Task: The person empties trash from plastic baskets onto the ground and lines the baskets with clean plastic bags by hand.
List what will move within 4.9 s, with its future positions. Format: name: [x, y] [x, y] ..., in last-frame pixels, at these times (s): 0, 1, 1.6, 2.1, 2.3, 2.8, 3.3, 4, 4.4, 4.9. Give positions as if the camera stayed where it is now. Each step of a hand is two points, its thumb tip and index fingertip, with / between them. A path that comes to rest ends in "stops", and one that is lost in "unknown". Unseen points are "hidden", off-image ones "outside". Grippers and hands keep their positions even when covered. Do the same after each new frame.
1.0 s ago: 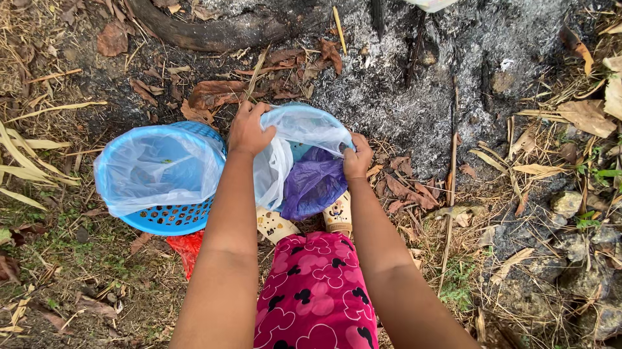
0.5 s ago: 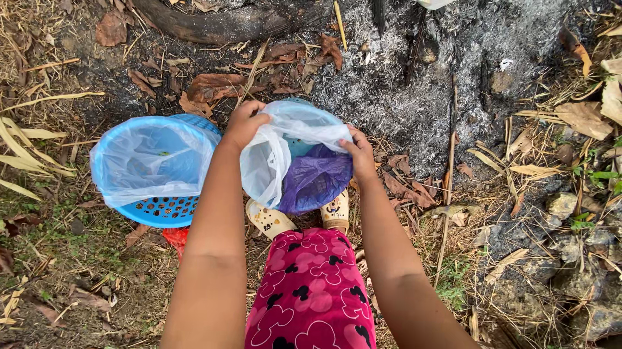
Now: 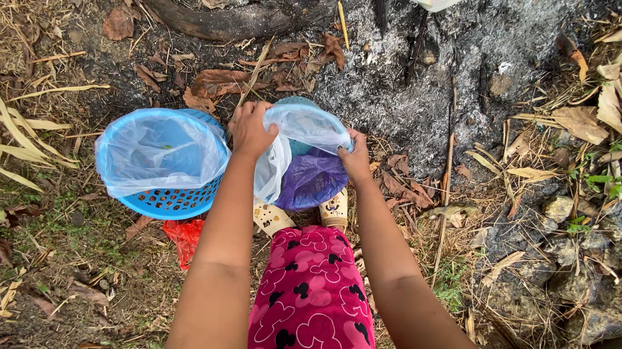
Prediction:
translucent white plastic bag: [307, 125] [312, 123] [311, 117] [309, 120] [311, 122] [307, 116] [293, 112] [262, 126] stops
red plastic bag: [184, 238] [184, 238] [184, 238] [184, 238] [184, 238] [184, 238] [184, 238] [184, 238] [194, 238] [164, 250]
left hand: [273, 129]/[269, 109] [277, 123]/[276, 115] [285, 129]/[285, 102] [284, 125]/[274, 98] [282, 125]/[281, 99] [305, 164]/[302, 148] [295, 154]/[299, 135] [205, 242]/[196, 236] [219, 225]/[215, 223] [176, 252]/[162, 253]
right hand: [339, 151]/[344, 134] [334, 150]/[347, 138] [336, 147]/[350, 138] [335, 145]/[345, 139] [336, 149]/[353, 135] [321, 143]/[319, 134] [321, 143]/[322, 123] [208, 228]/[193, 222] [206, 219]/[191, 214] [194, 216]/[190, 206]

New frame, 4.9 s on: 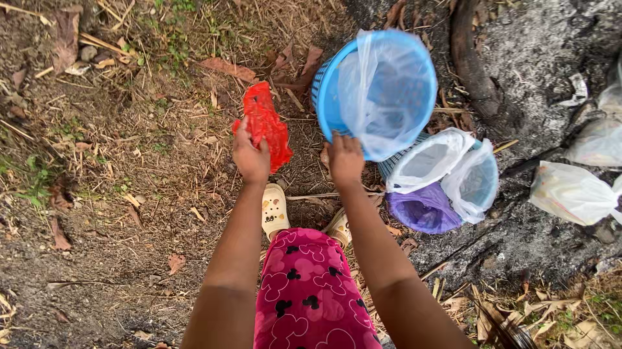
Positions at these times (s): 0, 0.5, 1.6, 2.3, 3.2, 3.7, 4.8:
red plastic bag: [263, 126] [286, 100] [393, 127] [349, 130] [357, 126] [352, 115] [369, 124]
large blue plastic basket: [376, 95] [404, 145] [404, 145] [404, 145] [404, 145] [386, 136] [395, 148]
left hand: [261, 138]/[246, 120] [309, 160]/[316, 151] [345, 151]/[340, 146] [326, 143]/[310, 123] [341, 157]/[317, 126] [320, 138]/[310, 102] [340, 155]/[326, 115]
right hand: [325, 142]/[335, 133] [368, 136]/[364, 117] [441, 124]/[454, 113] [389, 141]/[380, 133] [395, 117]/[403, 116] [390, 123]/[392, 105] [420, 110]/[405, 83]

